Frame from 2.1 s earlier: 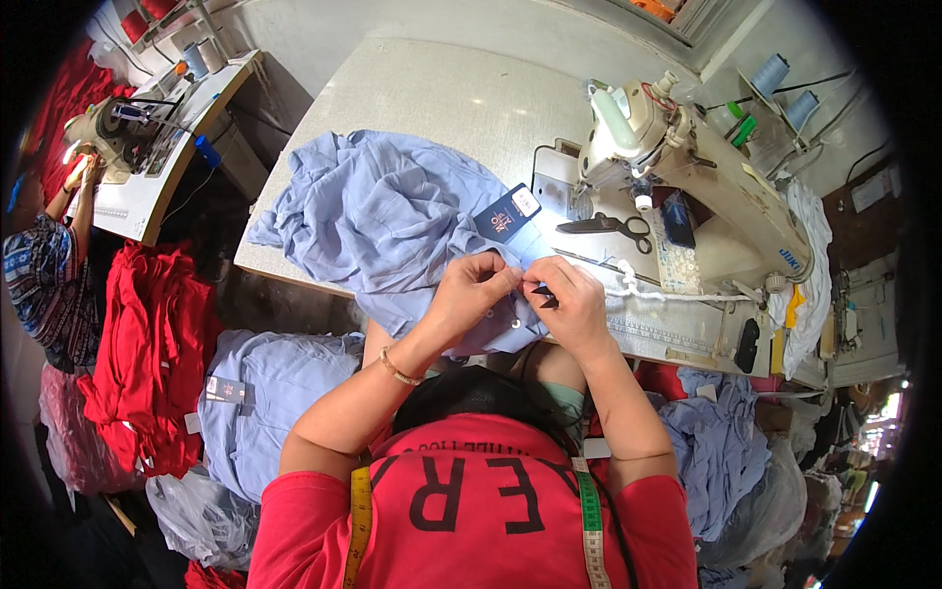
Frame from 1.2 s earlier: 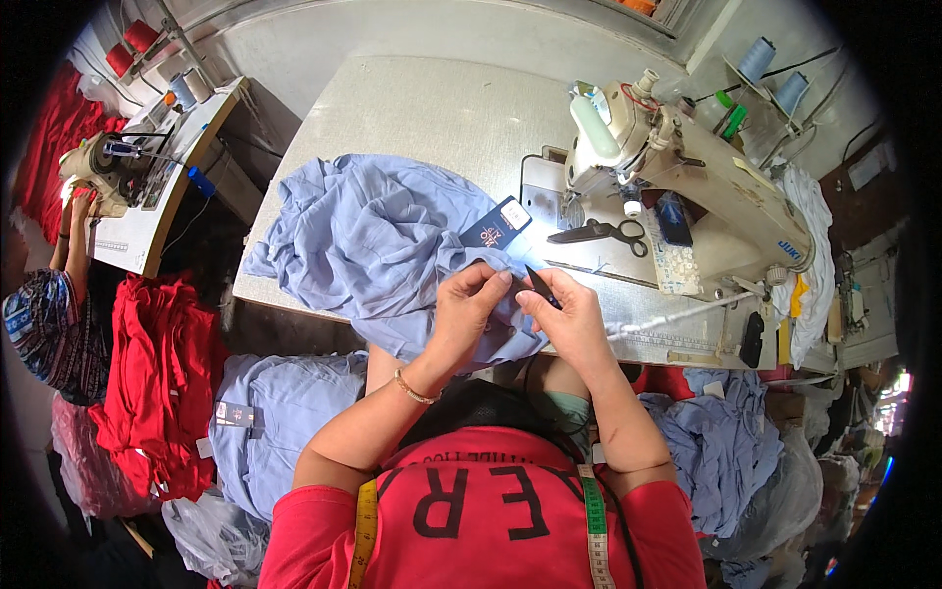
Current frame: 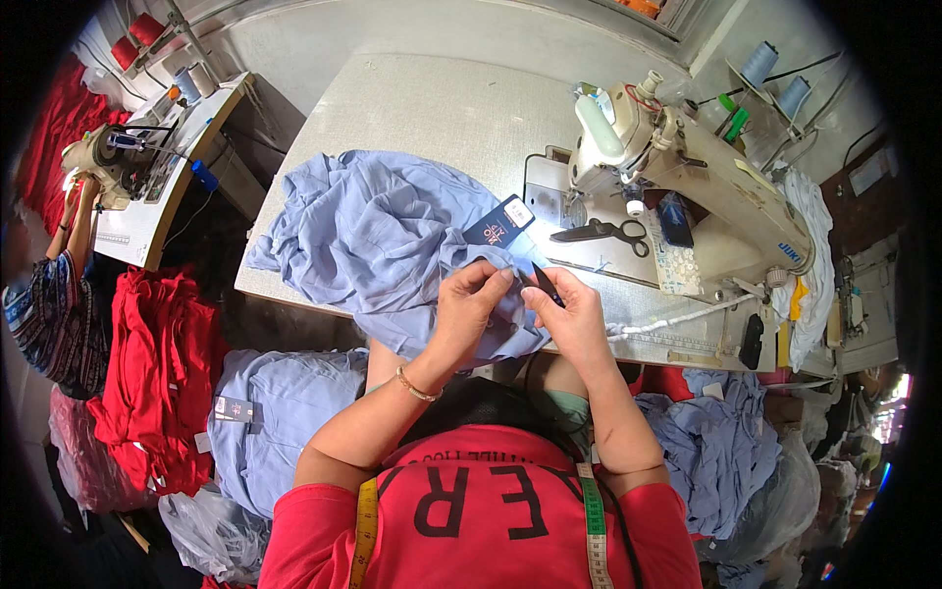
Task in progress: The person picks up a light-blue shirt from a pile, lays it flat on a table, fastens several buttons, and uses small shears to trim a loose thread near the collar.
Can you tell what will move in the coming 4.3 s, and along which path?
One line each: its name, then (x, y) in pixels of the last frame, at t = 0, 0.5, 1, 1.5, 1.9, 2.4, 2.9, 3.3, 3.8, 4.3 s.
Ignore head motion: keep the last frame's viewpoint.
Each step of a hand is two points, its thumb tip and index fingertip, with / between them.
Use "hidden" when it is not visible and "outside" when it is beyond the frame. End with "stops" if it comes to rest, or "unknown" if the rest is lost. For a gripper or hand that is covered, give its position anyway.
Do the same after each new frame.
left hand: (507, 272)/(511, 285) (507, 272)/(510, 285) (508, 272)/(510, 287) (503, 272)/(501, 290) (497, 278)/(494, 284) (497, 284)/(503, 269) (498, 290)/(504, 275) (493, 292)/(493, 287) (489, 293)/(491, 292) (505, 295)/(505, 279)
right hand: (525, 292)/(528, 285) (524, 293)/(526, 285) (525, 285)/(530, 276) (525, 276)/(534, 255) (520, 287)/(528, 268) (518, 291)/(526, 276) (517, 293)/(522, 272) (516, 296)/(522, 278) (509, 298)/(515, 277) (517, 291)/(525, 271)

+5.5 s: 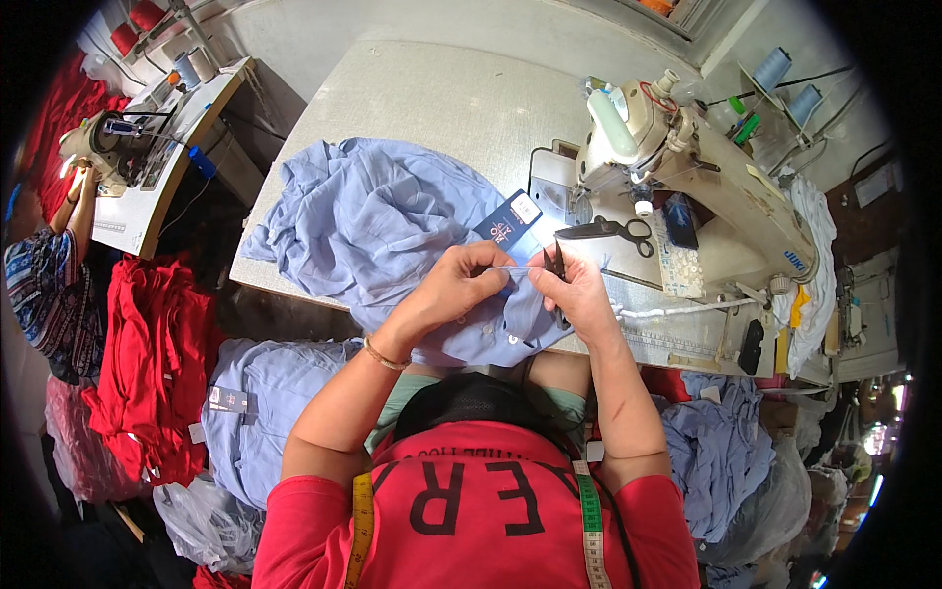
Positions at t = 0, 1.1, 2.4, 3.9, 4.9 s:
small black thread snips: (556, 274) (546, 290) (553, 277) hidden (542, 290)
left hand: (507, 275)/(508, 283) (509, 272)/(515, 279) (506, 272)/(507, 279) (524, 283)/(526, 295) (511, 275)/(505, 289)
right hand: (528, 275)/(528, 269) (528, 297)/(531, 282) (535, 276)/(544, 264) (535, 286)/(532, 274) (526, 293)/(524, 285)

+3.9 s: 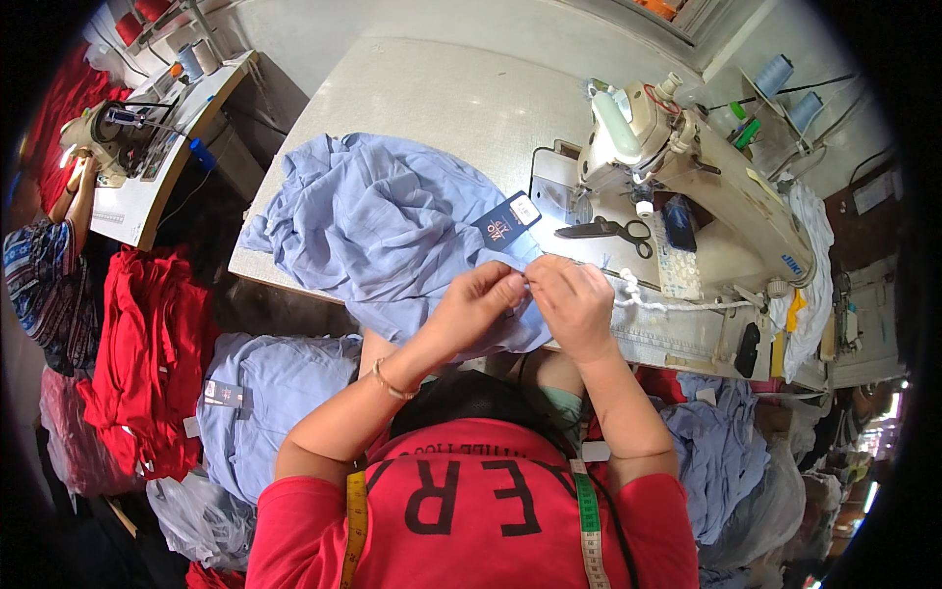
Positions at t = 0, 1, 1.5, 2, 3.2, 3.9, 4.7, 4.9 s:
left hand: (523, 280)/(525, 292) (511, 272)/(504, 285) (508, 267)/(502, 281) (509, 267)/(504, 285) (512, 270)/(509, 280) (509, 267)/(505, 282) (499, 265)/(491, 280) (486, 255)/(481, 271)
right hand: (534, 284)/(532, 271) (525, 290)/(523, 282) (529, 282)/(529, 272) (522, 288)/(522, 276) (522, 280)/(531, 275) (523, 275)/(531, 269) (520, 285)/(522, 271) (549, 261)/(548, 252)

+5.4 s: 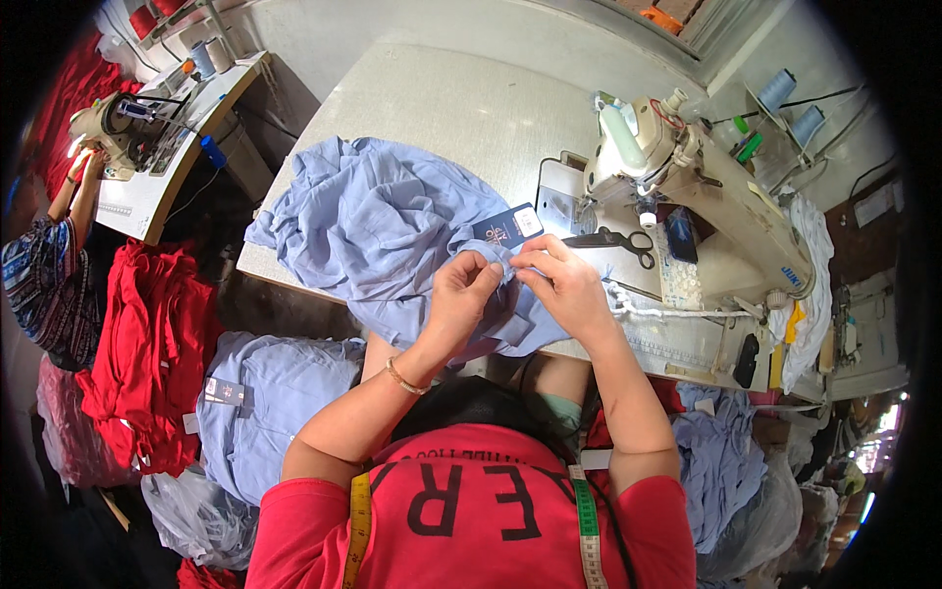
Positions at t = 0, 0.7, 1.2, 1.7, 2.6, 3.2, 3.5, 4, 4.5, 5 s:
small black thread snips: hidden hidden hidden (555, 258) (550, 277) (538, 268) (537, 269) (536, 269) (530, 270) (544, 270)
left hand: (497, 268)/(491, 283) (505, 271)/(494, 289) (494, 267)/(482, 284) (501, 261)/(502, 256) (511, 261)/(512, 266) (513, 264)/(513, 266) (513, 265)/(512, 268) stops
right hand: (523, 275)/(520, 261) (528, 290)/(531, 285) (550, 260)/(556, 249) (526, 263)/(522, 262) (537, 285)/(539, 272) (539, 279)/(541, 266) (540, 280)/(540, 267) (541, 280)/(541, 267) (542, 280)/(542, 273) (538, 279)/(535, 266)

